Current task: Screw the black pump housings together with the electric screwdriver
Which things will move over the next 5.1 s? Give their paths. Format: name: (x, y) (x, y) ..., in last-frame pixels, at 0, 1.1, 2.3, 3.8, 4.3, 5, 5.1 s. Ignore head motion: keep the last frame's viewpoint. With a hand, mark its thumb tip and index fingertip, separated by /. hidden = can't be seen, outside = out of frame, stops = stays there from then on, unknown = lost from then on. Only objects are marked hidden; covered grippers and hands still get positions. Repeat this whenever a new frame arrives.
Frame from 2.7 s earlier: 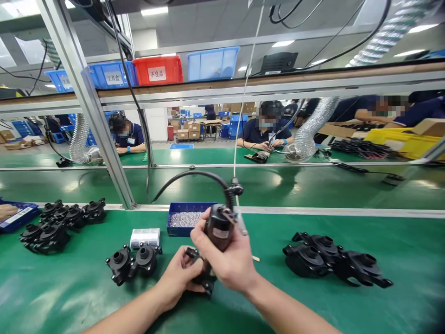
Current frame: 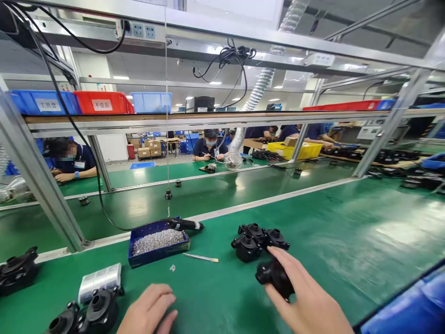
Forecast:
black pump housing: (276, 276) (285, 265) stops
black pump housing: (102, 310) (102, 310) (162, 306) (158, 308) (159, 308) (155, 310) (155, 310)
left hand: (164, 305)/(171, 295) (161, 288)/(168, 273) (174, 296)/(168, 309) (167, 289)/(166, 301) (168, 296)/(165, 305) stops
right hand: (270, 279)/(264, 252) (184, 271)/(174, 267) (177, 288)/(173, 295) (175, 286)/(172, 292) stops

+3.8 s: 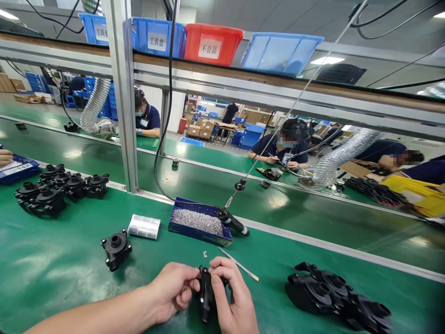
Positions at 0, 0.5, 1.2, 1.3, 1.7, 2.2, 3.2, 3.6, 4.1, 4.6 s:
black electric screwdriver: (234, 223) (234, 223) (234, 223) (234, 223) (234, 223) (234, 223) (234, 223) (234, 223) (234, 223) (226, 216)
black pump housing: (207, 293) (205, 292) (204, 293) (204, 293) (203, 292) (204, 296) (198, 251) (198, 251) (199, 253) (192, 263)
left hand: (202, 269)/(199, 279) (198, 273)/(197, 281) (199, 274)/(196, 281) (199, 274)/(196, 281) (202, 270)/(196, 279) (209, 268)/(202, 277) (199, 252)/(194, 241) (199, 253)/(196, 240) (200, 254)/(197, 241) (206, 254)/(197, 250)
right hand: (216, 276)/(211, 279) (215, 276)/(210, 278) (214, 276)/(209, 277) (214, 275)/(209, 277) (214, 275)/(209, 277) (214, 273)/(209, 274) (214, 261)/(207, 273) (209, 273)/(204, 268) (209, 268)/(204, 280) (220, 221)/(222, 209)

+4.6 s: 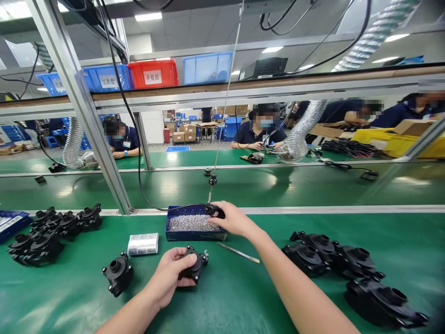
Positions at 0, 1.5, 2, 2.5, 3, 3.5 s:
black electric screwdriver: (218, 212) (208, 248) (208, 250) (229, 234) (218, 231) (208, 238)
black pump housing: (192, 265) (189, 286) (187, 286) (199, 292) (210, 297) (210, 301)
left hand: (199, 253)/(195, 253) (205, 261)/(207, 256) (202, 255)/(205, 255) unknown
right hand: (211, 218)/(210, 207) (179, 253)/(197, 246) (179, 257)/(196, 245) (202, 226)/(211, 221) (197, 223)/(205, 218) (183, 237)/(196, 233)

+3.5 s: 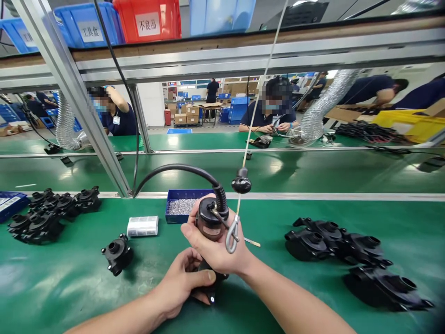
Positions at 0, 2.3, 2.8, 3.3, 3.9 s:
black electric screwdriver: (211, 225) hidden hidden (234, 198) (234, 198)
black pump housing: (209, 283) hidden hidden (202, 275) (201, 266)

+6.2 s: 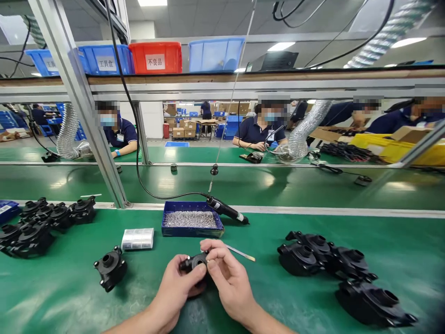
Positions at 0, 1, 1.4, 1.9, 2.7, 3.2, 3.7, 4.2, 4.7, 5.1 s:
black pump housing: (197, 266) (201, 246) (201, 245) (199, 248) (187, 238) (188, 241) (199, 245) (203, 245) stops
left hand: (205, 263)/(196, 264) (190, 248)/(192, 247) (193, 250)/(193, 249) (188, 246)/(193, 246) (175, 240)/(181, 235) (174, 240)/(181, 236) (186, 245)/(191, 242) (191, 247)/(194, 244) (188, 248)/(195, 246) (187, 247)/(194, 236)
right hand: (212, 258)/(208, 262) (217, 253)/(208, 250) (215, 251)/(208, 250) (214, 255)/(207, 246) (222, 250)/(218, 253) (209, 248)/(209, 254) (217, 241)/(210, 253) (217, 248)/(208, 244) (214, 251)/(206, 249) (216, 250)/(207, 249)

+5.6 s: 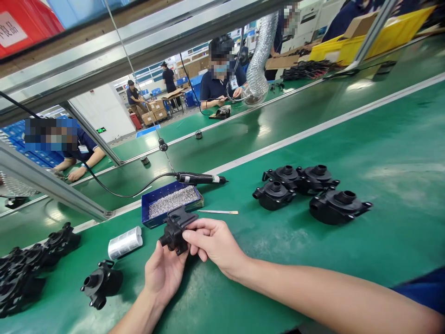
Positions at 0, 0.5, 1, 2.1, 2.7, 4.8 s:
black electric screwdriver: (202, 178) (202, 178) (202, 178) (189, 182) (161, 216) (149, 241)
black pump housing: (177, 230) (176, 227) (164, 235) (189, 270) (189, 271) hidden
left hand: (163, 238)/(171, 225) (171, 241)/(167, 231) (161, 250)/(154, 232) (189, 267)/(187, 254) (188, 267)/(186, 254) unknown
right hand: (182, 232)/(181, 232) (184, 226)/(186, 231) (180, 235)/(190, 246) (161, 180)/(175, 176) (127, 226)/(140, 220) (110, 273)/(120, 245)

